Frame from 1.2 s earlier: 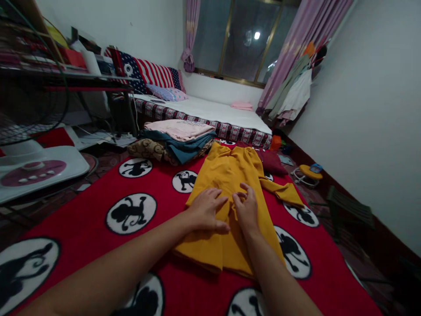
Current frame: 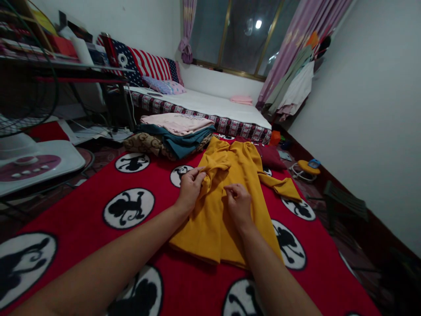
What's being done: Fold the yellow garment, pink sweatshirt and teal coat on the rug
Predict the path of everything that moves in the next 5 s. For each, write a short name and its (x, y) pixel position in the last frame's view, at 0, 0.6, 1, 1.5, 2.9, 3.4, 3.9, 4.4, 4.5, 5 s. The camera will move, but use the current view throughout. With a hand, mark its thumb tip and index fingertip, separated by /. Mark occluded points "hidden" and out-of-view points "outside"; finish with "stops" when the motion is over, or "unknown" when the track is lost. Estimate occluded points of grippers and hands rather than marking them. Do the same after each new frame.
left hand: (207, 173)/(209, 168) (224, 193)/(226, 199) (211, 191)/(216, 186) (191, 194)/(188, 196) (184, 214)/(181, 215) (216, 184)/(222, 177) (217, 198)/(220, 187) stops
right hand: (227, 189)/(222, 189) (235, 180)/(236, 177) (230, 180)/(225, 178) (214, 189)/(211, 189) (212, 192)/(211, 194) (209, 197)/(205, 198) (230, 181)/(228, 177) (279, 184)/(287, 173) (279, 187)/(290, 178) (319, 170)/(318, 172)

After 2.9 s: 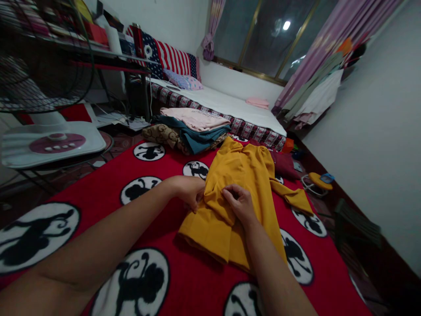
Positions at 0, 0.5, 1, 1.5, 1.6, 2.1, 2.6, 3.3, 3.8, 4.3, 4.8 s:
yellow garment: (239, 195) (244, 195) (238, 194) (240, 197) (241, 198) (241, 198) (235, 199) (235, 203) (235, 202) (229, 196) (229, 195)
left hand: (194, 209)/(193, 208) (230, 184)/(235, 178) (227, 198)/(231, 188) (226, 198)/(231, 187) (226, 198)/(231, 187) (226, 197)/(231, 187) (223, 190)/(229, 190) (224, 189)/(229, 189) (232, 164)/(232, 162) (236, 122)/(237, 123) (197, 186)/(218, 195)
right hand: (224, 191)/(222, 193) (220, 195)/(215, 196) (243, 183)/(240, 179) (291, 194)/(300, 184) (290, 196)/(303, 189) (338, 186)/(337, 188) (254, 184)/(251, 172) (273, 246)/(269, 235) (272, 246)/(269, 236) (247, 235)/(242, 219) (255, 260)/(237, 239)

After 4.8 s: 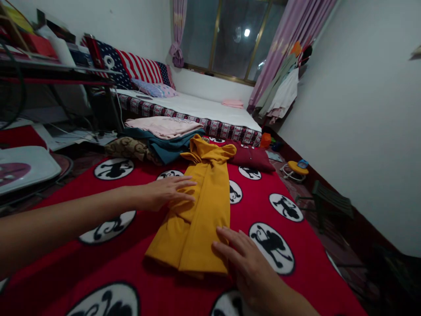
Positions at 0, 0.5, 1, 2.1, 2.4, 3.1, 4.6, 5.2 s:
yellow garment: (204, 200) (205, 201) (205, 228) (207, 207) (208, 204) (212, 204) (211, 208) (200, 212)
left hand: (171, 197)/(194, 203) (177, 214)/(185, 226) (167, 248)/(183, 256) (221, 166)/(219, 152) (218, 169)/(222, 166) (218, 159)/(217, 154) (213, 162)/(216, 160) (191, 172)/(183, 161)
right hand: (236, 264)/(214, 247) (236, 243)/(224, 238) (241, 253)/(226, 254) (208, 206)/(207, 196) (216, 196)/(212, 193) (232, 158)/(231, 158) (218, 168)/(221, 161) (210, 177)/(212, 168)

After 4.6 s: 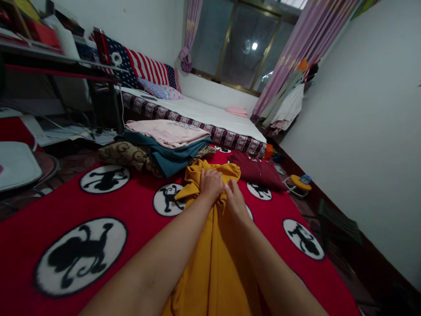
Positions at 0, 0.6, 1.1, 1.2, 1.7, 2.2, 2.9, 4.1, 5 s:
yellow garment: (215, 233) (203, 239) (202, 241) (203, 241) (216, 249) (210, 243) (212, 244) (211, 276) (215, 278)
left hand: (220, 178)/(223, 175) (196, 188)/(187, 175) (157, 144)/(155, 147) (153, 134)/(150, 140) unknown
right hand: (226, 185)/(228, 177) (216, 195)/(218, 184) (221, 190)/(220, 183) (223, 190)/(221, 184) (244, 190)/(235, 183) (234, 190)/(229, 186) (206, 179)/(211, 173) (239, 271)/(230, 246) (237, 264)/(233, 256)

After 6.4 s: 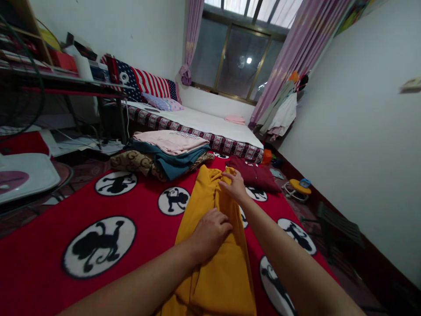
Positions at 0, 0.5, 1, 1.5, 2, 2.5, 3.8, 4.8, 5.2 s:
yellow garment: (216, 235) (213, 229) (217, 227) (213, 226) (211, 236) (211, 249) (210, 258) (218, 261) (217, 204)
left hand: (232, 231)/(232, 233) (230, 239)/(232, 219) (217, 210)/(216, 196) (196, 199)/(200, 194) (195, 204)/(202, 201) (208, 203)/(208, 203) (182, 221)/(202, 218) unknown
right hand: (221, 182)/(223, 175) (232, 183)/(231, 180) (219, 178)/(221, 174) (211, 171)/(213, 168) (204, 181)/(202, 176) (233, 212)/(229, 211) (257, 265)/(240, 250) (246, 250)/(238, 242) (235, 214)/(240, 202)

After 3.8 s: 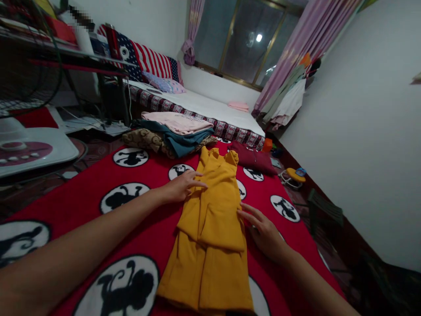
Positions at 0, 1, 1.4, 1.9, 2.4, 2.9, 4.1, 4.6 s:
yellow garment: (213, 218) (221, 215) (220, 180) (216, 194) (214, 191) stops
right hand: (251, 224)/(238, 212) (243, 208)/(237, 203) (235, 188)/(240, 179) (239, 188)/(242, 179) (237, 178)/(233, 171) (226, 178)/(226, 171) (234, 181)/(230, 174) (241, 180)/(238, 171)

